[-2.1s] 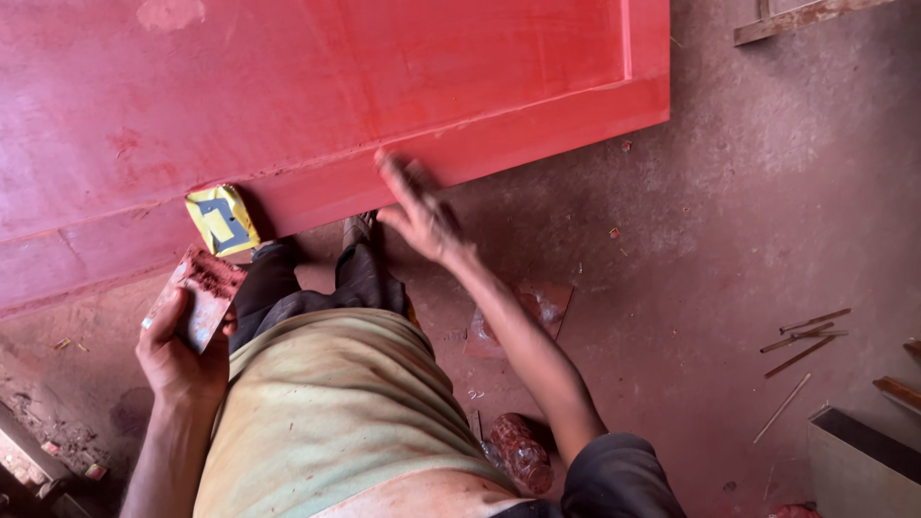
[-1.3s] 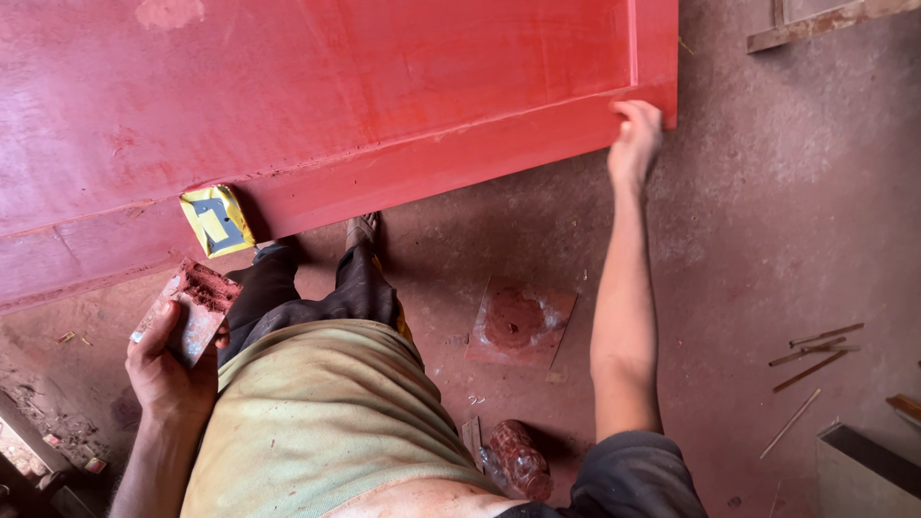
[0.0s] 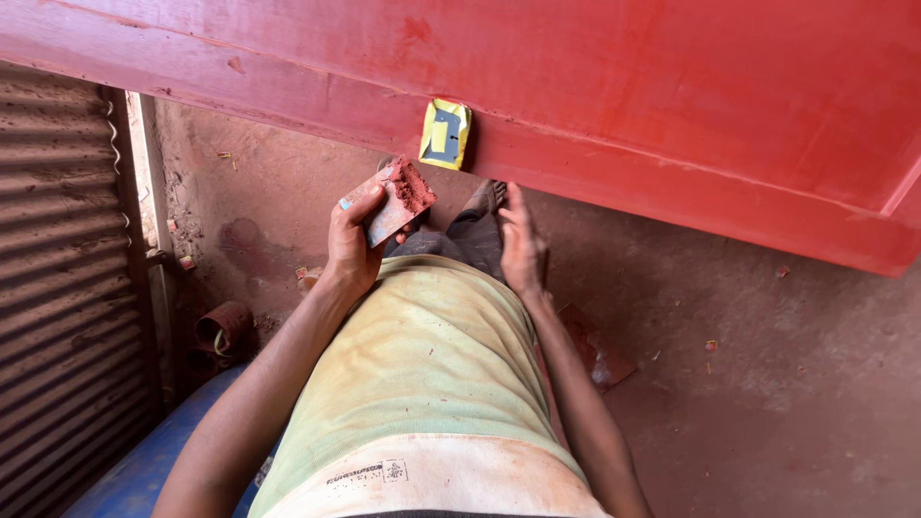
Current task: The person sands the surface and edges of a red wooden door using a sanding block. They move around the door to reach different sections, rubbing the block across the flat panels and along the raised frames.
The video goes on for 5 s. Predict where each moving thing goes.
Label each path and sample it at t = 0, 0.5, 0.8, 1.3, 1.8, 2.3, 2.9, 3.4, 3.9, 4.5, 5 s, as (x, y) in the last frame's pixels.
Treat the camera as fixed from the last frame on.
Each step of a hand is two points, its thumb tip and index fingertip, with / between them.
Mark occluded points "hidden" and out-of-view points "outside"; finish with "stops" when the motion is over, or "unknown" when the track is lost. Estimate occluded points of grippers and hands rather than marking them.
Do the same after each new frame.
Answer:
metal scraper with red putty: (399, 201) (312, 194) (245, 196) (147, 220) (116, 220) (16, 187) outside outside outside outside outside
left hand: (377, 188)/(396, 181) (291, 186)/(314, 179) (222, 190)/(245, 181) (118, 216)/(143, 195) (88, 219)/(109, 197) outside/(10, 171) outside outside outside outside outside
right hand: (514, 221)/(523, 190) (499, 139)/(512, 90) (430, 140)/(426, 96) (352, 117)/(325, 73) (320, 114)/(293, 87) (73, 18)/outside outside outside outside outside outside

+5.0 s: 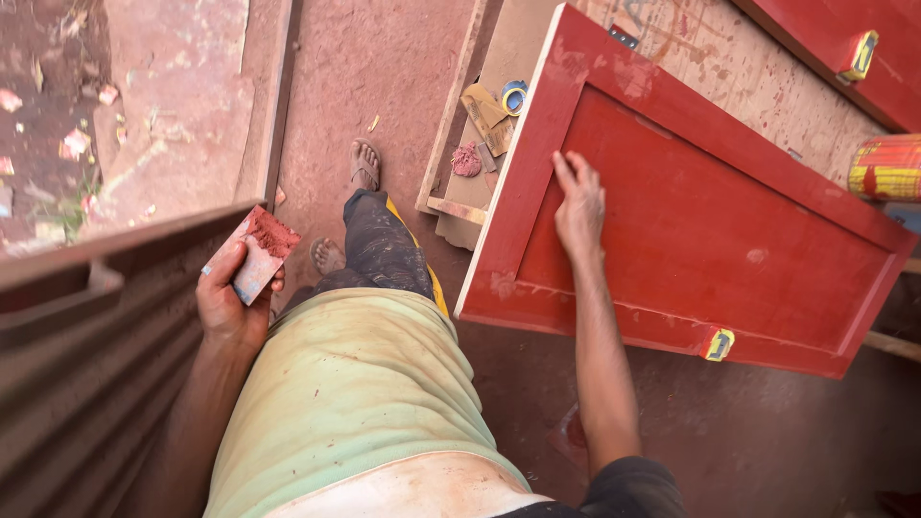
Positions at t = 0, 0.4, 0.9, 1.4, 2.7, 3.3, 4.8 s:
metal scraper with red putty: (259, 255) (282, 149) (325, 55) (359, 37) (391, 27) (410, 15) outside
left hand: (235, 244)/(258, 225) (258, 135)/(275, 131) (301, 37)/(319, 40) (342, 13)/(358, 22) (377, 2)/(389, 8) outside outside
right hand: (579, 196)/(557, 157) (585, 135)/(589, 91) (614, 95)/(624, 57) (645, 130)/(666, 116) (676, 138)/(683, 129) (676, 123)/(682, 113) outside

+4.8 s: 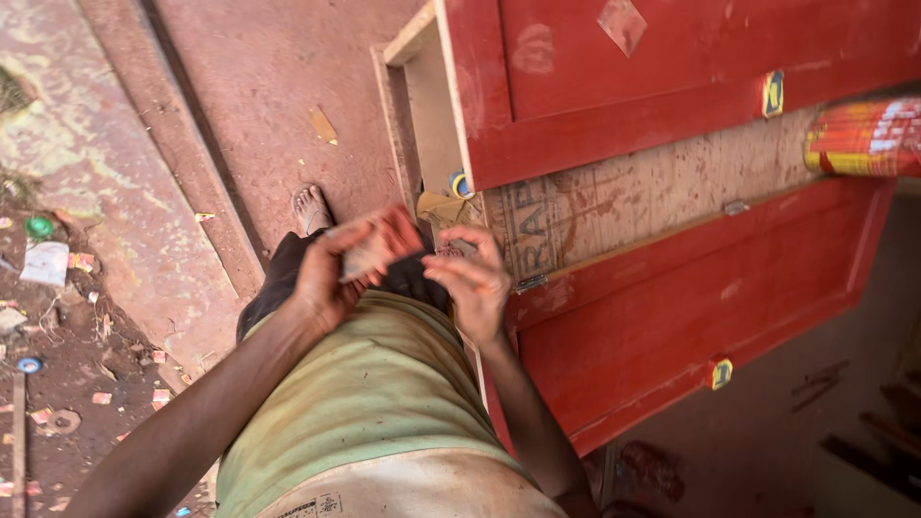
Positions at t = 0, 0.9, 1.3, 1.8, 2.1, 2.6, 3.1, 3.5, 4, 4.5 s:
metal scraper with red putty: (377, 243) (402, 125) (395, 130) (391, 128) (394, 125) (417, 119) (451, 121) (412, 124) (399, 118) (423, 115)
flat red-stained scraper blade: (622, 24) (622, 24) (622, 24) (622, 24) (622, 24) (622, 24) (622, 24) (629, 26) (613, 28) (558, 93)
left hand: (363, 224)/(384, 224) (385, 110)/(401, 102) (378, 117)/(393, 104) (375, 115)/(390, 106) (381, 110)/(396, 101) (406, 99)/(425, 93) (449, 100)/(473, 97) (398, 101)/(413, 101) (389, 99)/(398, 97) (413, 96)/(425, 95)
right hand: (440, 272)/(438, 258) (564, 174)/(552, 137) (551, 167)/(537, 142) (510, 215)/(482, 189) (513, 217)/(483, 198) (514, 184)/(507, 153) (501, 111)/(523, 87) (615, 46)/(653, 4) (618, 30)/(629, 28) (570, 118)/(577, 108)

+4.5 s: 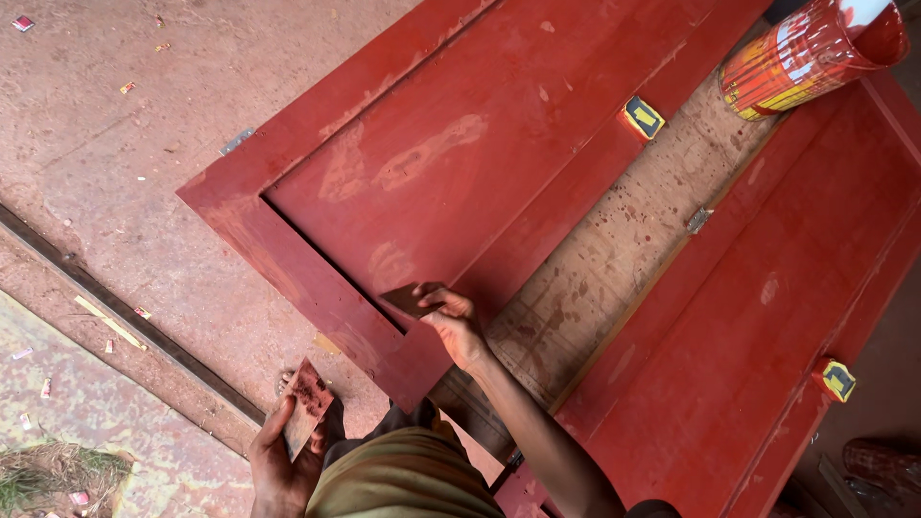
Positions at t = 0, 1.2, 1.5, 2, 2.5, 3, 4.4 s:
metal scraper with red putty: (305, 406) (324, 365) (358, 388) (370, 454) outside outside outside
flat red-stained scraper blade: (407, 299) (380, 364) (400, 385) (437, 442) outside hidden outside
left hand: (285, 403)/(300, 385) (311, 392)/(316, 355) (353, 407)/(364, 373) (361, 464)/(373, 434) outside outside outside
right hand: (426, 317)/(425, 306) (394, 368)/(388, 356) (403, 379)/(376, 360) (437, 465)/(430, 429) outside outside outside

